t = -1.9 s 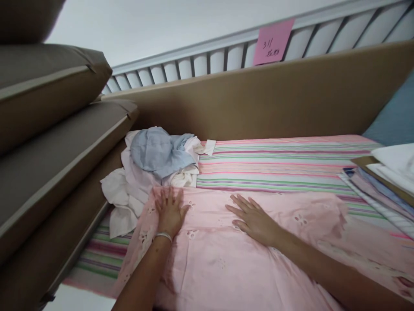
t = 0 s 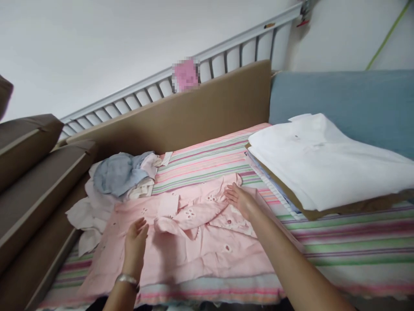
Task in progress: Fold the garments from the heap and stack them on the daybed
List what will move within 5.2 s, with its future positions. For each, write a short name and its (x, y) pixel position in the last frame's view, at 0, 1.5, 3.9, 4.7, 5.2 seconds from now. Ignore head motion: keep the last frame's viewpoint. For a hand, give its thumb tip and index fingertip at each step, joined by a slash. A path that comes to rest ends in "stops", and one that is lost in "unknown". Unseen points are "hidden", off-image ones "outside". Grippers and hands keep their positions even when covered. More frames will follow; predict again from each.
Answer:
pink embroidered blouse: (191, 238) (187, 233) (203, 230) (196, 229) (192, 228)
left hand: (150, 223)/(146, 219) (115, 222)/(112, 224) (116, 228)/(110, 226) (123, 217)/(122, 219) (113, 230)/(98, 240)
right hand: (233, 183)/(226, 186) (222, 191)/(217, 188) (216, 202)/(215, 195) (197, 227)/(193, 216) (197, 226)/(194, 216)

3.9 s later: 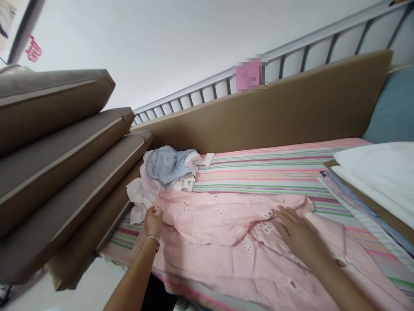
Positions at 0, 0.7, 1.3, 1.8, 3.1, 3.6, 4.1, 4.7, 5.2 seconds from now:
pink embroidered blouse: (252, 246) (243, 241) (238, 239) (238, 242) (290, 254) (285, 259) (277, 254) (274, 256) (270, 251)
left hand: (161, 210)/(156, 206) (167, 203)/(165, 204) (158, 211)/(145, 215) (160, 210)/(154, 217) (249, 215)/(247, 214) (264, 253)/(253, 228) (213, 203)/(207, 207) (200, 210)/(194, 210) (196, 251)/(194, 237)
right hand: (275, 220)/(272, 211) (247, 240)/(241, 226) (249, 239)/(242, 226) (249, 238)/(243, 228) (283, 214)/(262, 217) (277, 216)/(273, 207) (255, 239)/(250, 221) (239, 253)/(233, 231) (240, 276)/(232, 248)

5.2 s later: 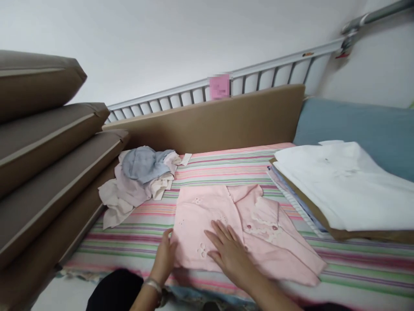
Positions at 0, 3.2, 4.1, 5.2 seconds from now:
pink embroidered blouse: (233, 229) (201, 229) (226, 230) (228, 228)
left hand: (175, 241)/(173, 230) (179, 249)/(180, 243) (183, 192)/(185, 184) (190, 221)/(192, 227)
right hand: (211, 252)/(205, 231) (224, 203)/(225, 205) (272, 246)/(270, 247) (265, 211)/(264, 215)

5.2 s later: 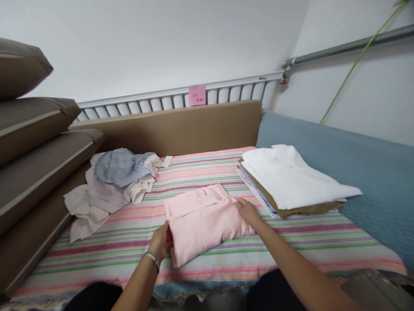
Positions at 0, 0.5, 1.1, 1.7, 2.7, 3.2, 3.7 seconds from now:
pink embroidered blouse: (206, 222) (206, 222) (203, 222) (203, 229) (201, 227) (207, 211) (243, 188)
left hand: (172, 220)/(174, 226) (177, 255)/(179, 256) (176, 250)/(171, 255) (166, 230)/(165, 242) (165, 223)/(159, 221) unknown
right hand: (235, 203)/(235, 206) (250, 211)/(248, 210) (244, 223)/(245, 228) (246, 214)/(245, 216) (236, 205)/(236, 201) (222, 205)/(223, 203) (287, 180)/(275, 176)

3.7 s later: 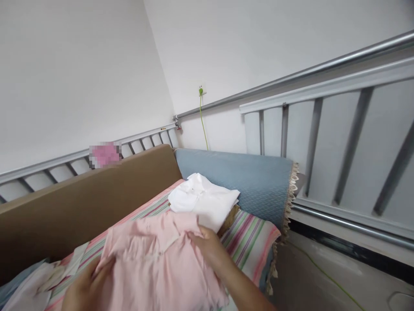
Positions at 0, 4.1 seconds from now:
pink embroidered blouse: (158, 263) (184, 204)
pale lilac-white shirt: (32, 289) outside
right hand: (187, 231)/(183, 226) outside/(165, 309)

